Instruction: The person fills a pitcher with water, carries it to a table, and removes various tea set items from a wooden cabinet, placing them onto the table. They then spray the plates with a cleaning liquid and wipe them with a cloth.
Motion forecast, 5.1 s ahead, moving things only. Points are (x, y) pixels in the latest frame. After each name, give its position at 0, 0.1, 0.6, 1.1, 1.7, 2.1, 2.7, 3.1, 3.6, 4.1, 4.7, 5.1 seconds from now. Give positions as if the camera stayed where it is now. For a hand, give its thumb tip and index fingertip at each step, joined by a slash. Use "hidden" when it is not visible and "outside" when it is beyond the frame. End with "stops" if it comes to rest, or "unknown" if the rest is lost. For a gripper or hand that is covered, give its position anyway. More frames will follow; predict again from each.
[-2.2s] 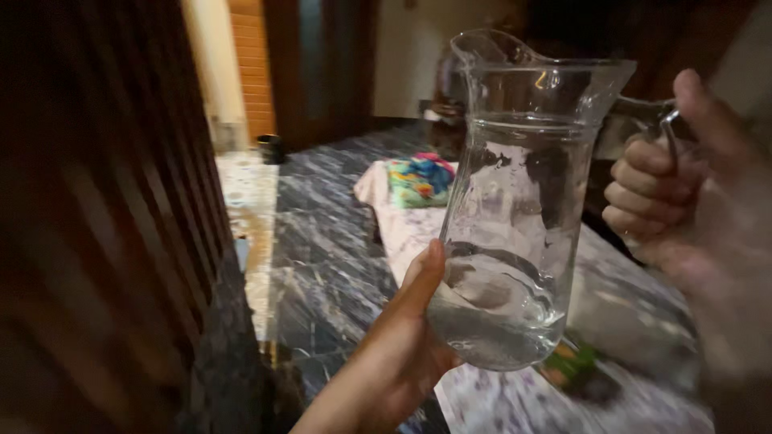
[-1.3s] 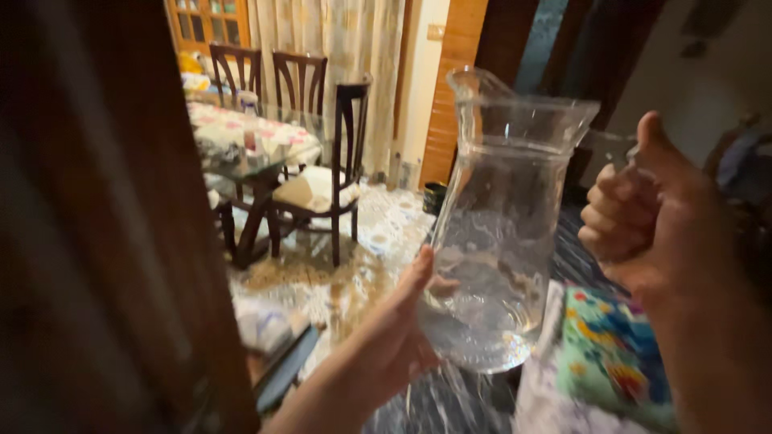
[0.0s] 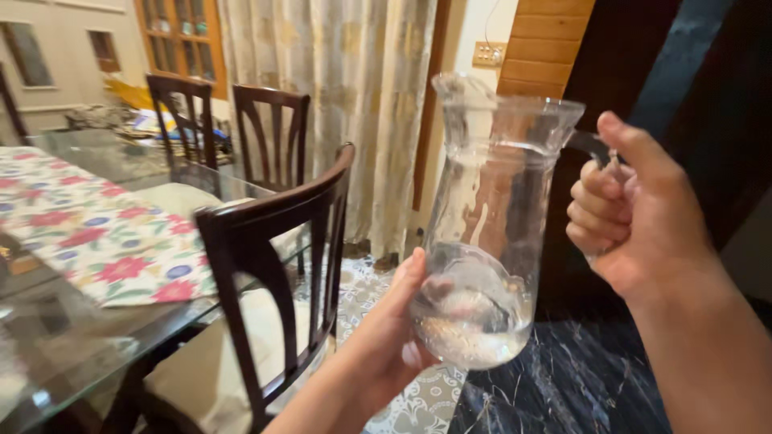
clear glass pitcher: (492, 229) (482, 192) (464, 135) (390, 107) (333, 91) (300, 104) (212, 100) (145, 115) (36, 144) (16, 167) stops
left hand: (416, 251)/(434, 257) (424, 209)/(445, 217) (435, 148)/(456, 157) (364, 131)/(375, 135) (311, 117)/(311, 119) (284, 128)/(283, 130) (226, 166)/(218, 169) (182, 156)/(179, 158) (164, 157)/(157, 159) (159, 166)/(154, 171) (173, 148)/(152, 142) (216, 142)/(195, 130)
right hand: (613, 118)/(630, 194) (582, 102)/(591, 162) (501, 88)/(512, 112) (403, 78)/(413, 93) (322, 66)/(331, 80) (286, 78)/(295, 87) (200, 83)/(206, 90) (138, 99)/(144, 105) (35, 127)/(41, 130) (10, 147)/(19, 151) (109, 115)/(90, 137) (178, 106)/(163, 115)

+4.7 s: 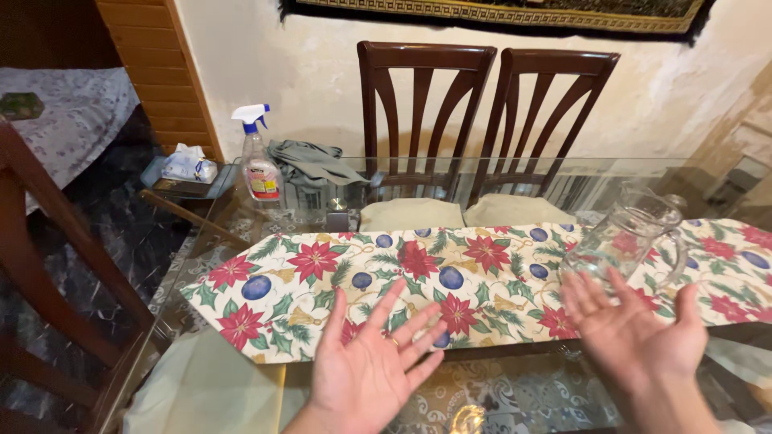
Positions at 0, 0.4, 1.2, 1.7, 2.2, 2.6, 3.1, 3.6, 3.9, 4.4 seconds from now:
left hand: (338, 292)/(407, 279) (216, 331)/(320, 320) outside unknown
right hand: (695, 296)/(606, 275) outside/(572, 346) outside unknown

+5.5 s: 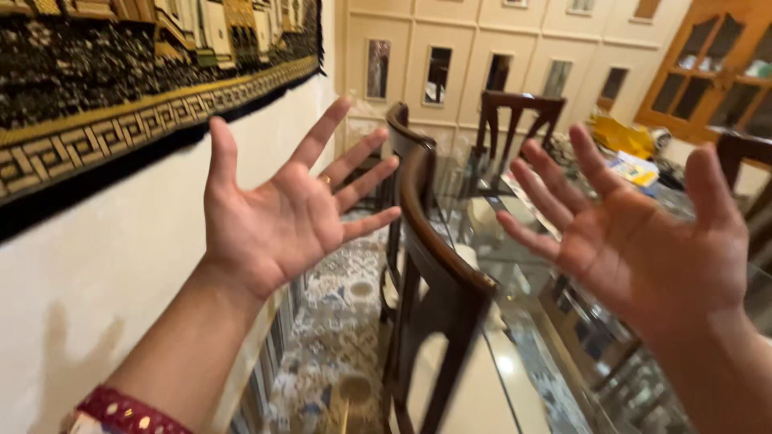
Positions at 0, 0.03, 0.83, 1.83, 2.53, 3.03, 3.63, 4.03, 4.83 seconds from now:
left hand: (214, 122)/(345, 105) (209, 105)/(336, 90) (288, 55)/(339, 52) (366, 65)/(390, 68) (404, 70)/(423, 70) (433, 76)/(450, 77) (482, 80)/(496, 80) (518, 78)/(534, 78) (609, 84)/(621, 85)
right hand: (712, 145)/(569, 133) (689, 121)/(546, 114) (454, 43)/(408, 50) (433, 72)/(413, 75) (456, 84)/(443, 81) (478, 83)/(468, 80) (526, 79)/(519, 77) (576, 71)/(566, 68) (655, 84)/(648, 81)

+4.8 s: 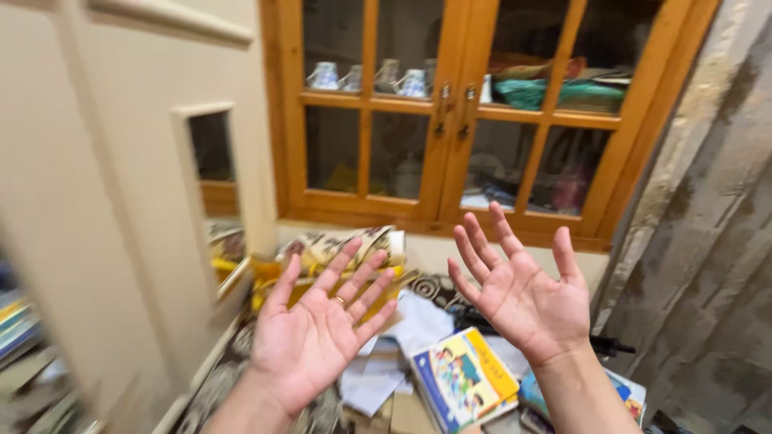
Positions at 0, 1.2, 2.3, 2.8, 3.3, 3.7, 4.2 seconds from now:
left wood-framed glass cabinet door: (368, 102) (364, 104) (343, 113) (301, 119) (262, 113) (298, 110) (298, 110)
right wood-framed glass cabinet door: (549, 117) (547, 117) hidden (763, 160) stops
white teacup with blue flowers: (485, 89) (485, 89) (485, 89) (485, 89) (485, 89) (476, 90) (457, 134)
left hand: (293, 251)/(359, 238) (444, 124)/(447, 121) (367, 143)/(327, 143) (267, 156)/(229, 133) (179, 197)/(172, 216) (202, 202)/(196, 220) (397, 182)/(395, 175)
right hand: (562, 221)/(494, 204) (468, 123)/(463, 124) unknown

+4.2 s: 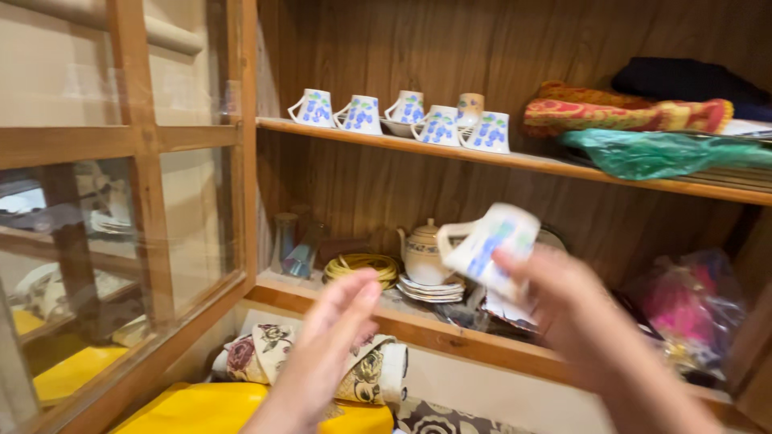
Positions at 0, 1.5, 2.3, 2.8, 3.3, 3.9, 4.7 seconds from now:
white teacup with blue flowers: (497, 247) (396, 367) outside hidden hidden hidden hidden
white teacup with blue flowers: (489, 131) (518, 380) hidden hidden hidden hidden hidden
left hand: (365, 293)/(371, 273) (353, 320)/(386, 337) outside unknown
right hand: (511, 256)/(493, 254) (522, 379)/(515, 339) unknown

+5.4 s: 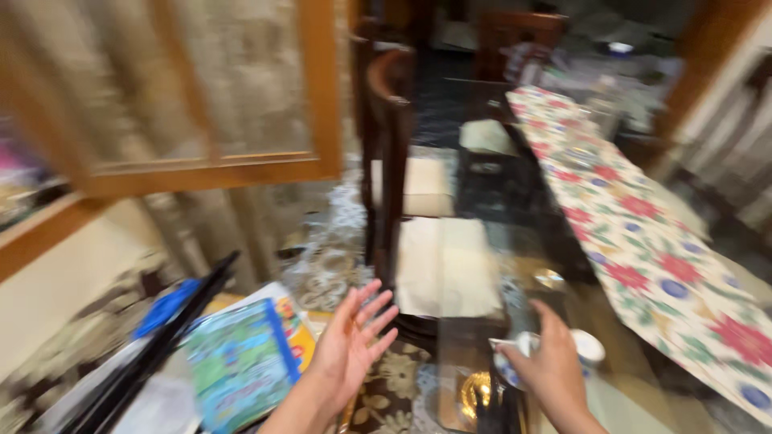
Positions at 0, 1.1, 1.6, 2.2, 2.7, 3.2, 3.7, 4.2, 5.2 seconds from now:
white teacup with blue flowers: hidden hidden hidden hidden hidden (197, 300) (522, 262) (538, 305) (548, 313)
white teacup with blue flowers: hidden hidden hidden hidden hidden outside (417, 283) (476, 303) (501, 309)

